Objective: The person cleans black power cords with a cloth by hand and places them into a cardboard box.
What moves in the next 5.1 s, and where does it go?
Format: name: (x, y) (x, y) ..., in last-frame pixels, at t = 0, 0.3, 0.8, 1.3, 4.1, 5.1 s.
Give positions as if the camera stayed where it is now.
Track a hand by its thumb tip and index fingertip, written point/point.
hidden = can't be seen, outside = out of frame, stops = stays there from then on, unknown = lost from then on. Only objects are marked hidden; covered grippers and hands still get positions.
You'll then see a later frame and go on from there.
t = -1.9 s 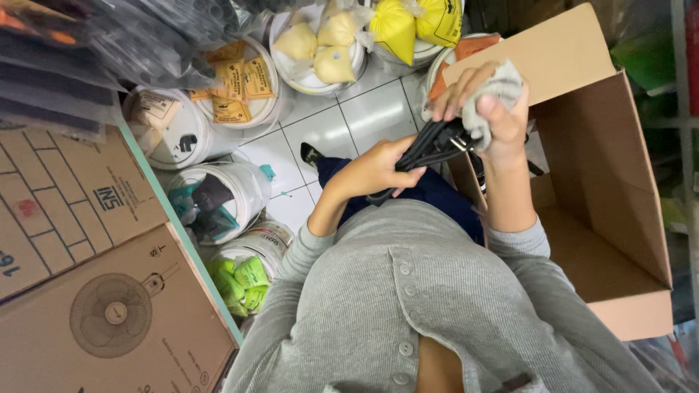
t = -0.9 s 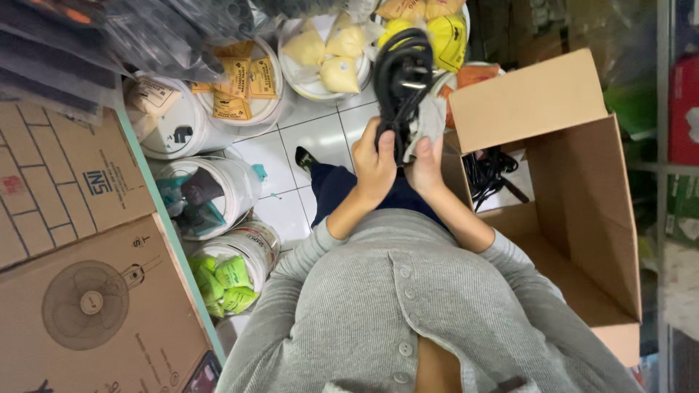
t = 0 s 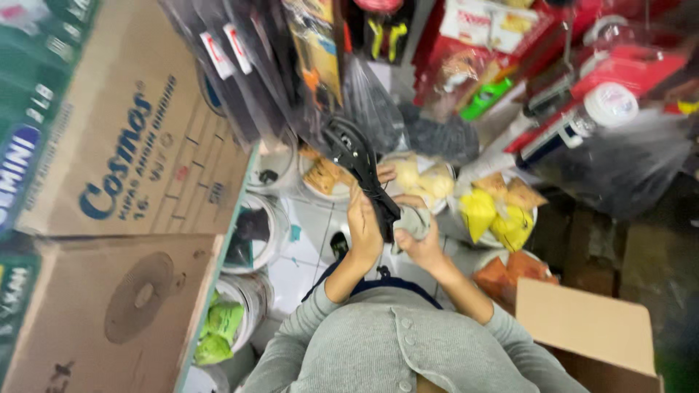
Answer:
grey cleaning cloth: (413, 224) (420, 219) (464, 205) outside outside (495, 391)
coiled black power cord: (363, 175) (389, 164) (452, 138) outside hidden hidden
left hand: (360, 198)/(379, 176) (383, 190)/(403, 183) (420, 201)/(421, 175) (404, 200)/(415, 192) (418, 216)/(427, 208) (501, 363)/(512, 352)
right hand: (395, 233)/(396, 201) (396, 237)/(405, 203) (443, 216)/(448, 181) outside outside (507, 380)/(501, 385)

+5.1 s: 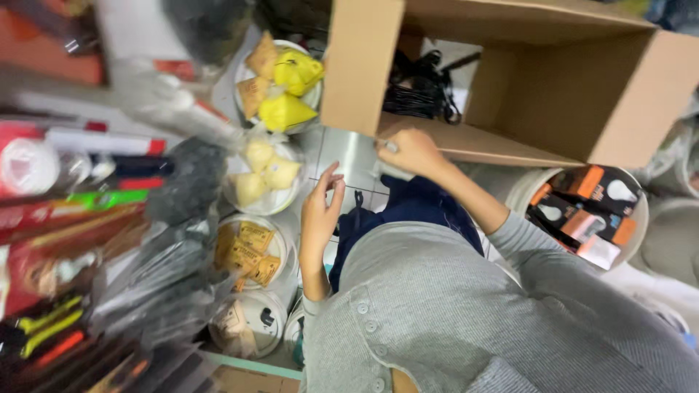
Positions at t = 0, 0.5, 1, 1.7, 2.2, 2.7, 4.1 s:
grey cleaning cloth: (391, 164) (473, 103) (450, 96) (443, 109) (391, 118) (332, 101) (307, 33)
coiled black power cord: hidden hidden hidden hidden (357, 71) (280, 142) (324, 132)
left hand: (341, 184)/(335, 163) (374, 141)/(330, 135) (374, 145)/(328, 138) (373, 142)/(327, 134) (341, 109)/(306, 83) (292, 146)/(301, 150) (336, 148)/(344, 143)
right hand: (378, 152)/(389, 151) (438, 98)/(446, 84) (437, 84)/(465, 66) (430, 93)/(441, 94) (373, 118)/(368, 104) (346, 83)/(324, 78) outside/(305, 7)

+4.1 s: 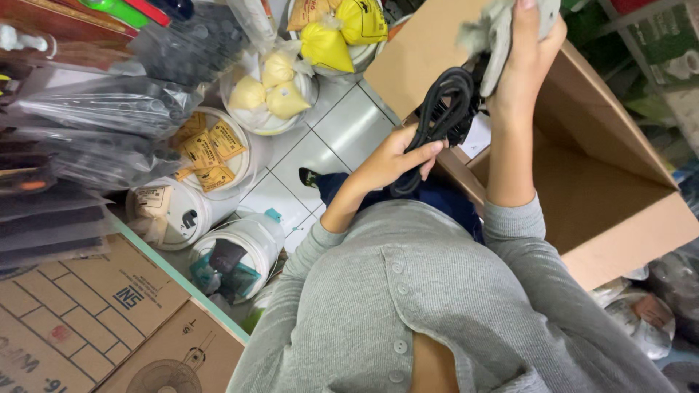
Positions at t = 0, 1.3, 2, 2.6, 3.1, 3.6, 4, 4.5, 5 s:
grey cleaning cloth: (500, 35) (429, 96) (461, 114) (412, 120) (400, 110) (347, 144) (359, 115) (296, 111) (339, 34)
coiled black power cord: (437, 126) (369, 89) (370, 94) (337, 118) (226, 197) (268, 171) (152, 243) (316, 143) (331, 107)
left hand: (438, 147)/(442, 147) (362, 93)/(392, 97) (370, 83)/(388, 81) (330, 115)/(361, 106) (212, 208)/(258, 191) (257, 159)/(288, 148) (149, 247)/(183, 225) (331, 143)/(344, 163) (352, 161)/(361, 150)
right hand: (528, 4)/(517, 13) (441, 54)/(407, 74) (438, 126)/(447, 99) (433, 89)/(406, 89) (422, 70)/(403, 71) (329, 154)/(312, 130) (342, 103)/(345, 104) (318, 142)/(307, 91) (334, 31)/(341, 12)

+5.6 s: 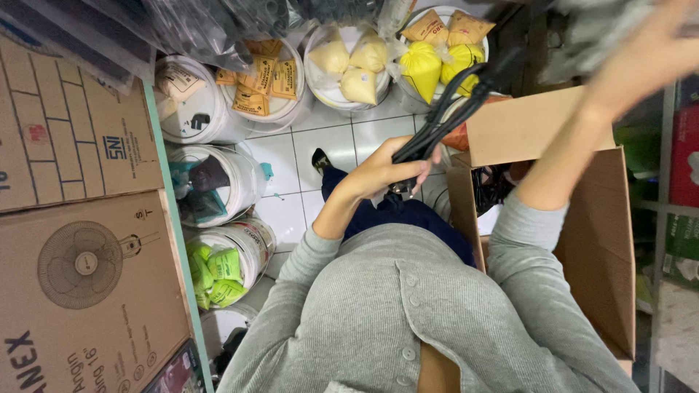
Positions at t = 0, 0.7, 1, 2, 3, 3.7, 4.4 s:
grey cleaning cloth: (601, 27) (532, 48) (597, 51) (351, 127) hidden (598, 30) outside
coiled black power cord: (442, 126) (443, 130) (416, 103) (300, 97) hidden (509, 127) (479, 53)
left hand: (428, 169)/(435, 163) (422, 178)/(431, 170) (413, 162)/(419, 148) (316, 131)/(298, 101) (376, 115)/(389, 105) (441, 182)/(426, 123) (433, 147)/(417, 122)
right hand: (676, 2)/(685, 17) (563, 19)/(579, 23) (626, 59)/(643, 37) (327, 143)/(331, 108) unknown

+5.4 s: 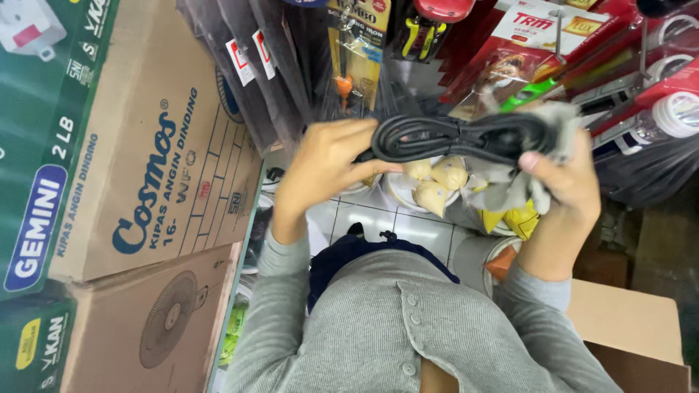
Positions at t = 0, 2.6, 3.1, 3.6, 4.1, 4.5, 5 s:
grey cleaning cloth: (524, 164) outside outside (499, 242) (477, 323) (490, 370) (484, 326)
left hand: (397, 166)/(385, 135) (413, 179)/(421, 169) (414, 188)/(423, 181) (420, 207)/(430, 203) (490, 293)/(500, 294) (479, 295)/(498, 264) (478, 301)/(500, 268)
right hand: (523, 159)/(528, 114) outside outside (507, 234)/(515, 228) (475, 313)/(491, 309) (508, 352)/(507, 353) (488, 312)/(500, 310)

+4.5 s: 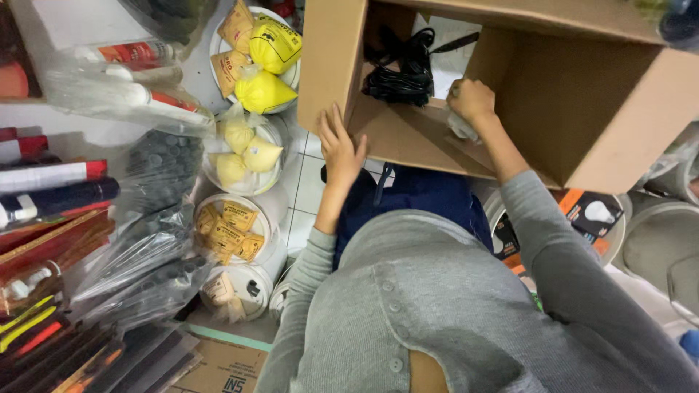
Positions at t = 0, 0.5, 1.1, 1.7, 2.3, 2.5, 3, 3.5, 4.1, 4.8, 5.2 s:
grey cleaning cloth: (461, 120) (424, 92) (432, 103) (444, 127) (465, 89) (454, 78) outside (399, 99) (375, 98) (376, 37) (372, 83)
coiled black power cord: hidden hidden (410, 77) (430, 62) (418, 95) (438, 82) (404, 104) (370, 119) (387, 103) (377, 58) (359, 61)
left hand: (367, 137)/(332, 108) (376, 133)/(340, 100) (374, 125)/(339, 95) (420, 99)/(393, 65) (424, 104)/(411, 82) (427, 113)/(410, 74) (410, 124)/(390, 97) (384, 126)/(363, 105) (387, 138)/(380, 121) (379, 127)/(352, 94) (385, 115)/(346, 96)
right hand: (448, 94)/(450, 91) (409, 83)/(412, 64) (417, 100)/(424, 91) (432, 109)/(438, 96) (510, 54)/(502, 45) (418, 75)/(455, 36) outside (445, 21)/(433, 74) (415, 45)/(384, 105) (424, 16)/outside (380, 29)/(359, 56)

